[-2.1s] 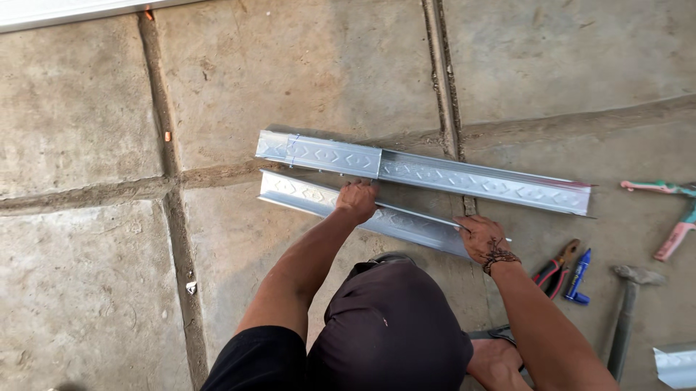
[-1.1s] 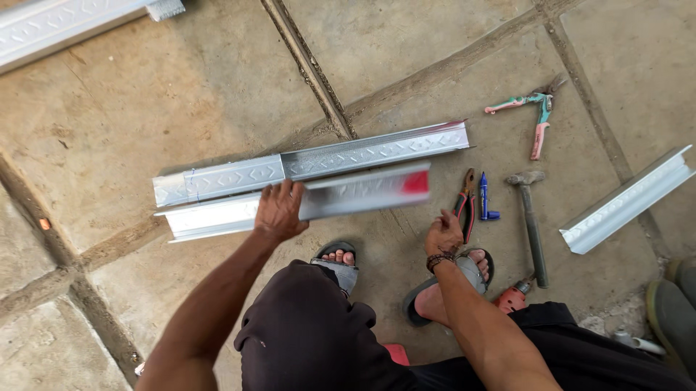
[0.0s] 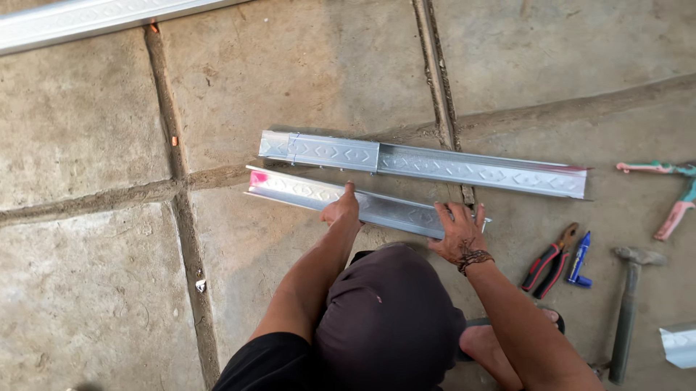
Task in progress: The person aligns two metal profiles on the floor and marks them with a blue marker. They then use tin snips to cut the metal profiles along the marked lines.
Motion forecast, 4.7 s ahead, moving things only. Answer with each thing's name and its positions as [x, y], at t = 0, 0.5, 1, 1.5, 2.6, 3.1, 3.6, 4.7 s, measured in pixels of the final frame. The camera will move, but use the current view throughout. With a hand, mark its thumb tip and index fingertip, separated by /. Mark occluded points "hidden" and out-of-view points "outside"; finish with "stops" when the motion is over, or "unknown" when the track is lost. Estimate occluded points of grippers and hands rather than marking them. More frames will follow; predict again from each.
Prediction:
short metal profile with pink paint spot: [361, 206] [364, 202] [359, 196] [359, 194] [358, 186] stops
short plain silver metal profile: [680, 345] [680, 345] [680, 345] outside outside [541, 196] [491, 218] [503, 206]
left hand: [351, 181]/[330, 217] [360, 176]/[339, 208] [377, 183]/[334, 189] [385, 220]/[395, 189] [563, 219]/[565, 174] [443, 186]/[449, 179] [419, 205]/[420, 190] [413, 221]/[423, 181]
right hand: [431, 243]/[439, 205] [436, 236]/[445, 197] [523, 230]/[548, 221] [663, 324]/outside [598, 216]/[614, 226] [506, 217]/[493, 209] [499, 225]/[487, 225] [508, 217]/[495, 221]

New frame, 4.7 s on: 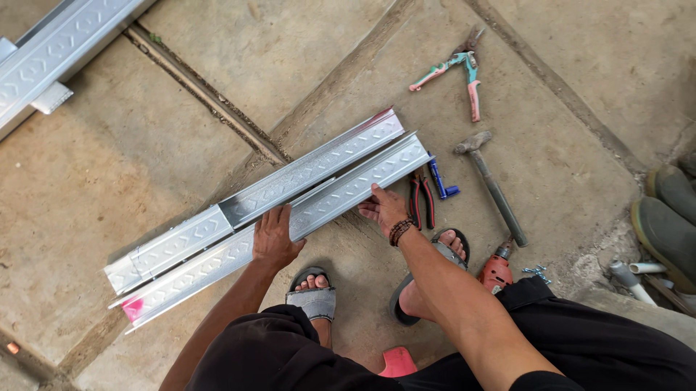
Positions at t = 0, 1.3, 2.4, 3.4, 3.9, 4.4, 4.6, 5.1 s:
short plain silver metal profile: [348, 189] [393, 146] [346, 216] [358, 186] [358, 184] [352, 186] stops
left hand: [305, 243]/[287, 205] [317, 197]/[300, 170] [313, 248]/[305, 210] [317, 233]/[299, 196] stops
right hand: [373, 184]/[368, 192] [431, 111]/[406, 115] [422, 175]/[440, 184] [380, 177]/[393, 178] [378, 176]/[386, 177] [381, 177]/[398, 179] stops

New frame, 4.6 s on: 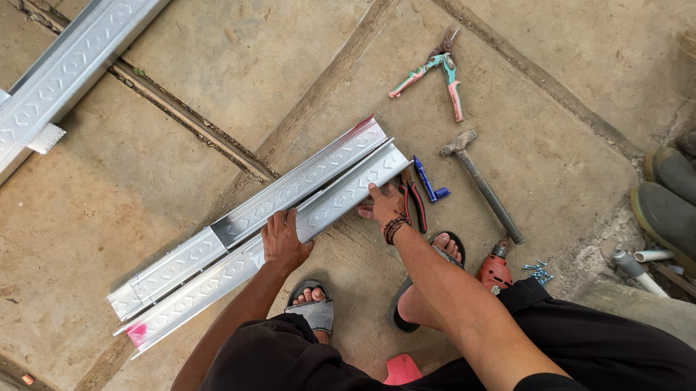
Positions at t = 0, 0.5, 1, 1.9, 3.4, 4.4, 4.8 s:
left hand: [314, 245]/[293, 210] [314, 245]/[293, 209] [318, 246]/[296, 211] [308, 231]/[293, 216] [304, 219]/[303, 222] stops
right hand: [370, 185]/[386, 185] [373, 185]/[389, 184] [377, 187]/[380, 183] [381, 185]/[381, 184] stops

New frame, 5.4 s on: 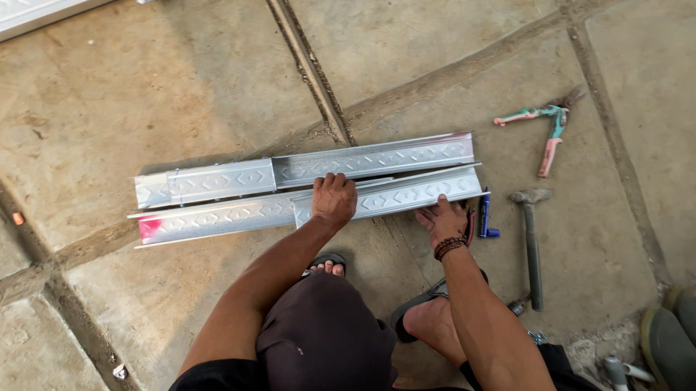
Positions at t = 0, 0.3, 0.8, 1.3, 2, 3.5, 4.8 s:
blue marker: [484, 214] [484, 214] [484, 214] [484, 214] [487, 204] [419, 178] [423, 182]
right hand: [441, 196]/[437, 195] [440, 196]/[437, 194] [438, 195]/[437, 193] [470, 210]/[466, 210] [478, 215]/[485, 213] [409, 178]/[412, 177] [411, 183]/[415, 182]

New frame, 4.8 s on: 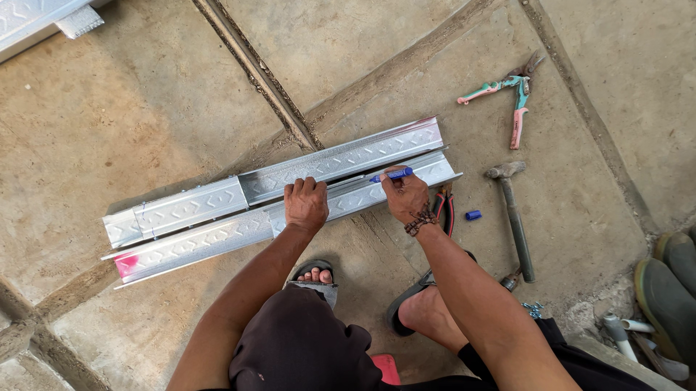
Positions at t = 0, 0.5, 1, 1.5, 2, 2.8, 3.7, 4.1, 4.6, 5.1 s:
blue marker: [393, 175] [400, 190] [402, 191] [403, 192] [402, 193] [400, 193] [493, 220] [500, 230] stops
left hand: [322, 191]/[321, 191] [322, 192]/[322, 190] [322, 191]/[321, 191] [320, 192]/[321, 192] [321, 192]/[321, 191] [321, 192]/[321, 192] [322, 202]/[320, 188] [298, 137]/[292, 111] [388, 223]/[379, 173] [321, 220]/[308, 180]
right hand: [383, 177]/[387, 175] [389, 192]/[393, 187] [393, 193]/[396, 192] [393, 194]/[395, 194] [393, 195]/[395, 194] [391, 194]/[395, 191] [488, 216]/[505, 228] [445, 174]/[453, 172] [429, 129]/[429, 138] [382, 175]/[383, 184]

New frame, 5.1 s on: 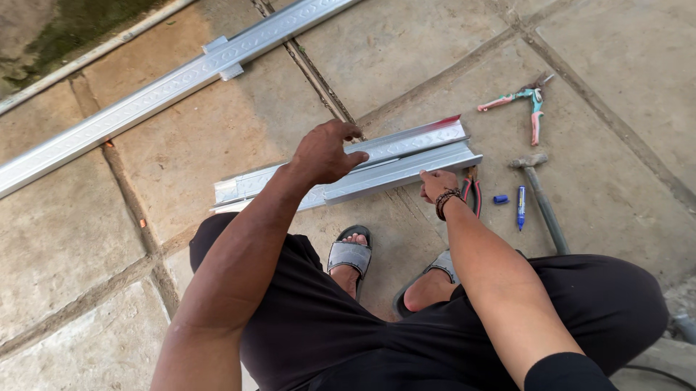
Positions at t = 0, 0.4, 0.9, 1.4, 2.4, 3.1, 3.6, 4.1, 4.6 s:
short plain silver metal profile: [398, 174] [402, 175] [401, 180] [409, 180] [455, 135] [455, 124] stops
left hand: [364, 159]/[357, 137] [379, 164]/[376, 142] [366, 174]/[360, 154] [359, 172]/[351, 153] [386, 196]/[381, 135] [380, 181]/[377, 143] [381, 183]/[377, 143] [379, 183]/[374, 145] [388, 195]/[378, 144]
right hand: [419, 168]/[421, 178] [433, 175]/[431, 188] [425, 178]/[418, 188] [433, 180]/[424, 191] [498, 140]/[486, 148] [460, 136]/[444, 141] [454, 136]/[442, 136] [435, 140]/[442, 134] [437, 145]/[446, 137]

